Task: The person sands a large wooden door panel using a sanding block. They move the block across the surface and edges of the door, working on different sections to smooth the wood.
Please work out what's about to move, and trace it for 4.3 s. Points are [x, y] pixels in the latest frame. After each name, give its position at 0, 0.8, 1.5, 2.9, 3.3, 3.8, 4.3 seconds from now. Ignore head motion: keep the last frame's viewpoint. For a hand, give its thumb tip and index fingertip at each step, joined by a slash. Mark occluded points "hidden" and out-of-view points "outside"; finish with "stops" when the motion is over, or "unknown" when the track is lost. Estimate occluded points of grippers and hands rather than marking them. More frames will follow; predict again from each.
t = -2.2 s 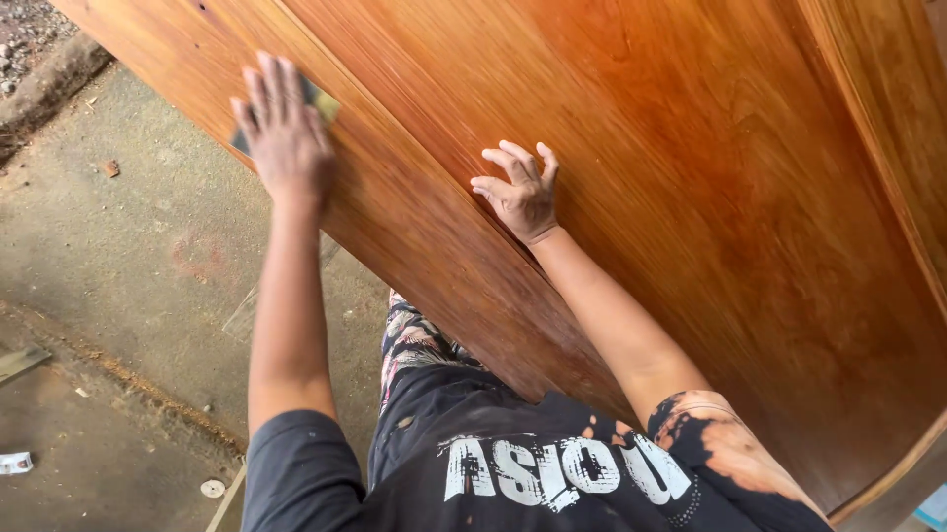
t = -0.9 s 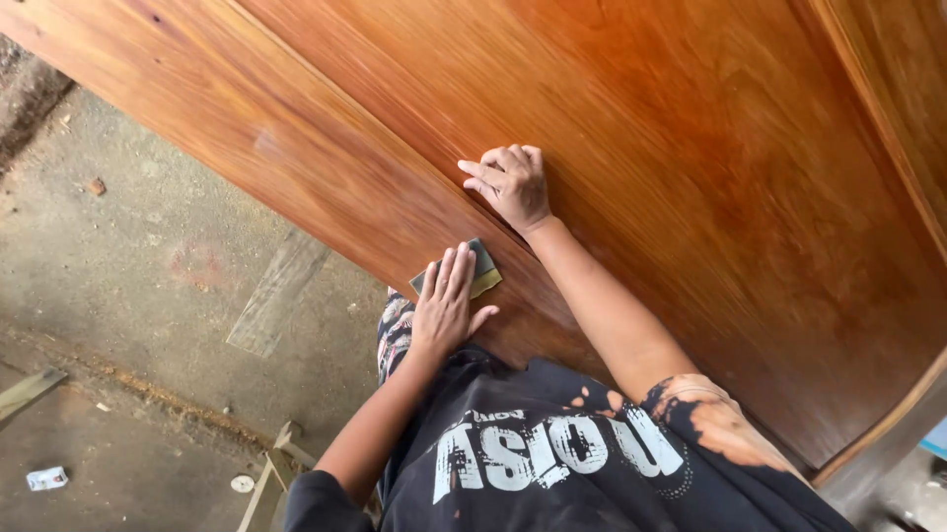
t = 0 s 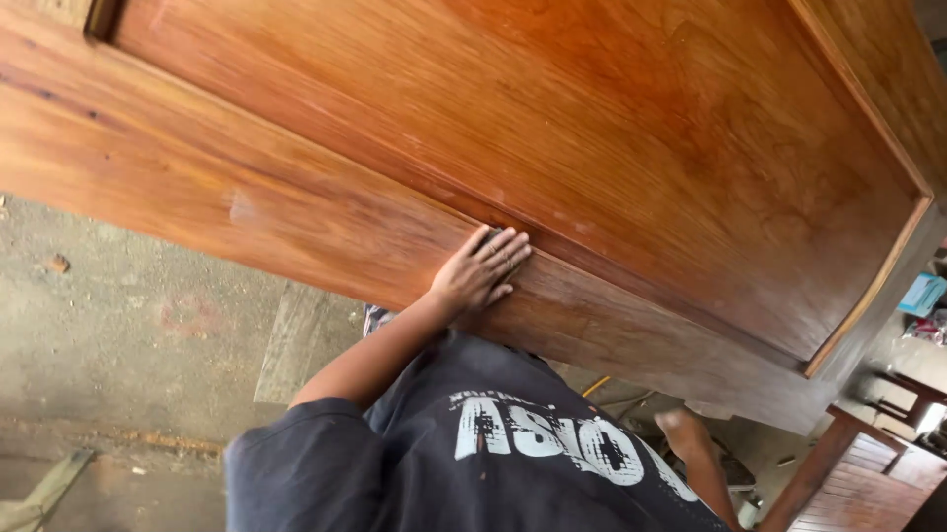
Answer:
dark gray and yellow sanding block: [496, 251] [550, 271] [560, 281] [605, 251] [579, 282] [575, 260] [588, 263]
left hand: [510, 292]/[524, 248] [564, 277]/[568, 235] [340, 260]/[300, 295] [343, 252]/[305, 288] [348, 261]/[308, 298] [348, 254]/[304, 289] [348, 255]/[305, 290]
right hand: [653, 415]/[662, 428] [573, 298]/[565, 284] [541, 303]/[557, 266] [619, 248]/[619, 247] [574, 319]/[568, 251] [577, 272]/[577, 249] [579, 272]/[585, 263]

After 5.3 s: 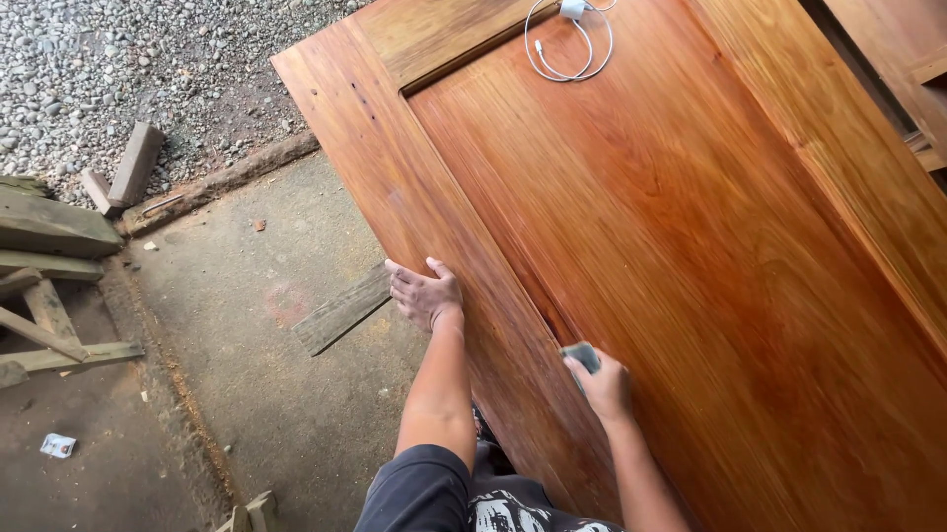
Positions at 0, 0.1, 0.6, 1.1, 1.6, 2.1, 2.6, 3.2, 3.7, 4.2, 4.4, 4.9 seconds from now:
dark gray and yellow sanding block: [580, 358] [571, 346] [546, 306] [525, 275] [539, 300] [558, 328] [560, 368] [497, 343] [415, 236] [469, 358] [492, 354] [430, 191]
left hand: [433, 264]/[385, 264] [432, 265]/[385, 263] [432, 264]/[386, 266] [431, 265]/[384, 266] [430, 263]/[387, 268] [431, 265]/[387, 268] [435, 264]/[388, 265] [425, 267]/[390, 263] [320, 338]/[309, 321] [421, 336]/[426, 309] [501, 374]/[514, 338] [452, 212]/[447, 179]
right hand: [567, 362]/[581, 363] [561, 351]/[572, 352] [533, 307]/[543, 305] [514, 275]/[522, 275] [534, 306]/[543, 304] [554, 337]/[558, 333] [547, 359]/[554, 335] [479, 357]/[478, 324] [405, 259]/[394, 234] [468, 383]/[476, 332] [565, 324]/[589, 301] [562, 322]/[590, 300]

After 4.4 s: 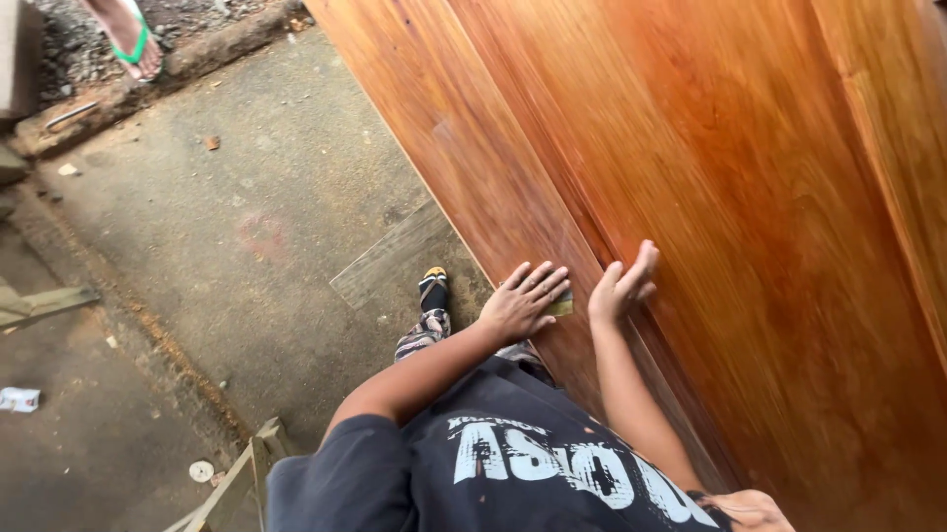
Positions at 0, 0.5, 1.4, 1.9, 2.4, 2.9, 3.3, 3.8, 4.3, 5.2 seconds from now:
dark gray and yellow sanding block: [547, 297] [474, 116] [464, 81] [489, 122] [468, 141] [483, 186] [473, 152] [511, 135] [424, 22] [467, 47]
left hand: [558, 316]/[572, 281] [499, 143]/[493, 102] [477, 103]/[470, 62] [502, 141]/[491, 100] [496, 154]/[468, 116] [512, 199]/[476, 152] [511, 176]/[474, 122] [538, 146]/[515, 91] [467, 41]/[421, 1] [491, 64]/[471, 25]

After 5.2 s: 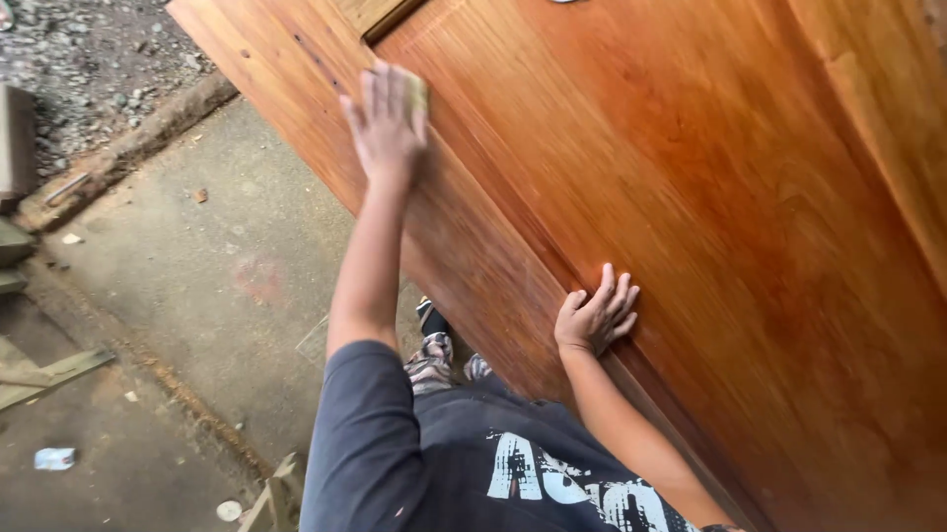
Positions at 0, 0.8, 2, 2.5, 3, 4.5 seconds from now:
dark gray and yellow sanding block: [397, 99] [553, 325] [456, 268] [372, 167] [627, 446] [491, 278]
left hand: [424, 113]/[398, 77] [580, 359]/[565, 320] [417, 350]/[427, 343] [362, 311]/[352, 297] [428, 260]/[388, 245] [424, 255]/[380, 236]
right hand: [578, 296]/[608, 268] [604, 411]/[615, 384] [431, 297]/[424, 253] [350, 210]/[343, 159] [601, 449]/[616, 417] [469, 298]/[471, 264]

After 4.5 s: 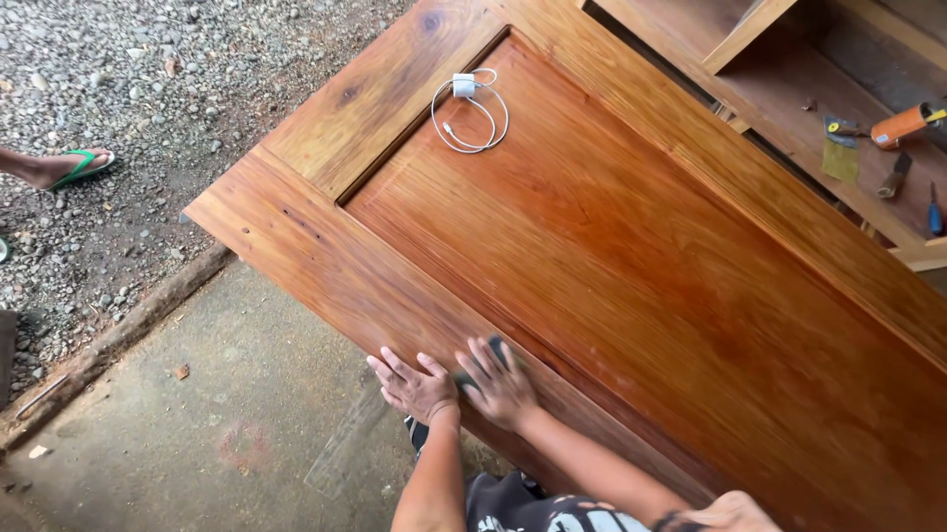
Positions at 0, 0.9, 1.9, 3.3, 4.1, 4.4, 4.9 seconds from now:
dark gray and yellow sanding block: [482, 365] [691, 500] [594, 467] [667, 510] [576, 450] [534, 417] [506, 428]
left hand: [421, 358]/[381, 351] [462, 411]/[438, 415] [457, 410]/[431, 418] [461, 412]/[437, 419] [612, 464]/[587, 425] [578, 425]/[537, 393] [558, 440]/[514, 405]
right hand: [468, 388]/[463, 356] [639, 510]/[643, 473] [587, 477]/[587, 440] outside/[643, 493] [670, 449]/[681, 431] [661, 441]/[672, 418] [658, 442]/[673, 418]

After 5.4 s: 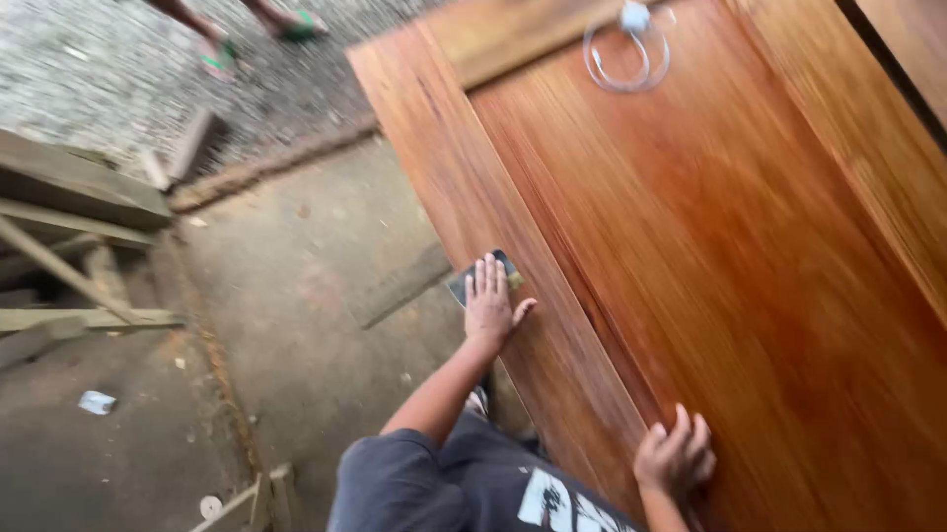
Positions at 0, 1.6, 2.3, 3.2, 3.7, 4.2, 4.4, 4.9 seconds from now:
dark gray and yellow sanding block: [485, 279] [460, 226] [515, 311] [522, 312] [603, 428] [600, 432] [609, 452] [534, 321]
left hand: [536, 301]/[498, 261] [498, 247]/[467, 206] [452, 337]/[457, 330] unknown
right hand: [662, 425]/[683, 409] [701, 373]/[658, 426] [477, 343]/[499, 298] [489, 349]/[500, 301] [564, 467]/[575, 417] [558, 449]/[576, 404] [563, 462]/[580, 419] [492, 342]/[503, 301]

